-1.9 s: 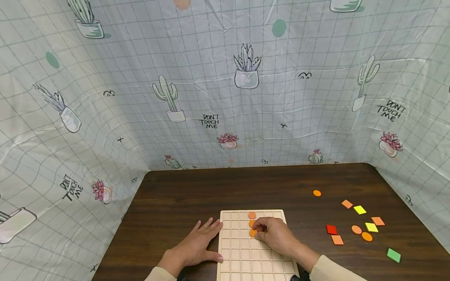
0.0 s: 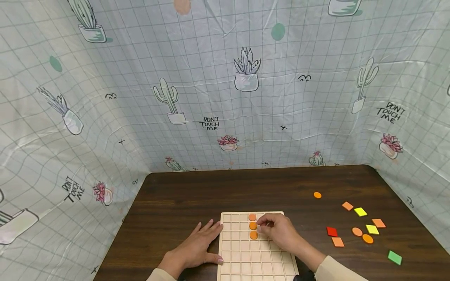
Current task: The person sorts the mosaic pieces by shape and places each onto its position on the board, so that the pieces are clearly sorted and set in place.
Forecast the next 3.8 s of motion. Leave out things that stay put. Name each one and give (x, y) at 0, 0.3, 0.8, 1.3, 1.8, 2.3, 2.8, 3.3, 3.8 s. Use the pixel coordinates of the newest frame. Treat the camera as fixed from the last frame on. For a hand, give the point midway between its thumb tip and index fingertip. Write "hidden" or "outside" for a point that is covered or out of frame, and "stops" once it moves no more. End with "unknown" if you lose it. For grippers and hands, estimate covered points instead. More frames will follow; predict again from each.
right hand: (258, 225) (267, 215) (280, 200) (287, 194) (299, 191) (309, 189) (314, 190) (315, 193) (316, 194)

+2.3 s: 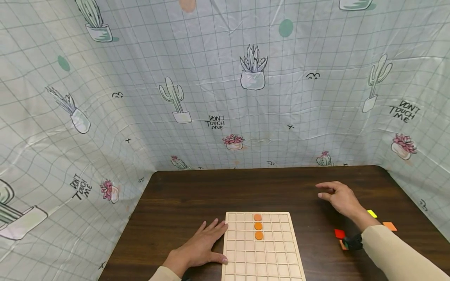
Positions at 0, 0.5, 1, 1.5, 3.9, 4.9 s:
orange round mosaic piece: (325, 196) (325, 196) (325, 196) (325, 196) (323, 198) (314, 198)

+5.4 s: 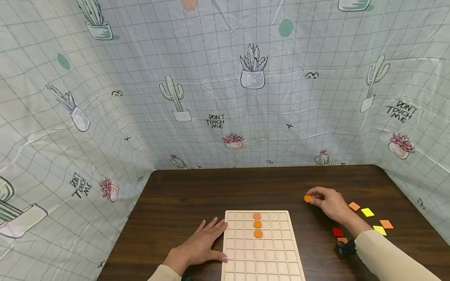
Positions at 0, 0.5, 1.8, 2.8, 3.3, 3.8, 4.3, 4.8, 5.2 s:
orange round mosaic piece: (308, 198) (298, 202) (278, 217) (269, 229) (262, 237) (260, 243) stops
right hand: (308, 197) (298, 201) (278, 215) (268, 227) (263, 235) (260, 242) stops

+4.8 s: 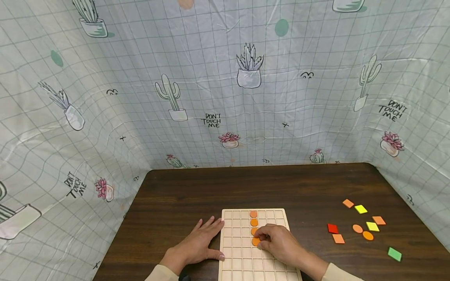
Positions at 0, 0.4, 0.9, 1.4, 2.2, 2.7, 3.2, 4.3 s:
right hand: (256, 241) (256, 241) (258, 238) (265, 229) (293, 221) (313, 221) (338, 223) (363, 230)

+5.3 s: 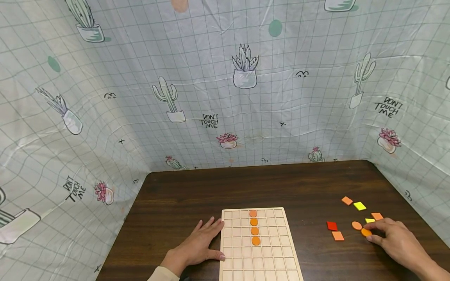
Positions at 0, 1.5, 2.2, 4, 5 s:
orange round mosaic piece: (366, 233) (348, 222) (325, 220) (266, 244) (258, 251)
right hand: (364, 230) (346, 222) (323, 219) (265, 243) (258, 249)

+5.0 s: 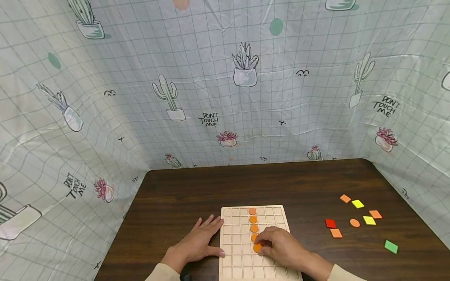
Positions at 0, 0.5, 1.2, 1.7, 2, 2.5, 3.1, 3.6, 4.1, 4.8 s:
right hand: (257, 246) (256, 245) (256, 246) (261, 240) (266, 235) (279, 226) (306, 214) (325, 214) (349, 217) (352, 219)

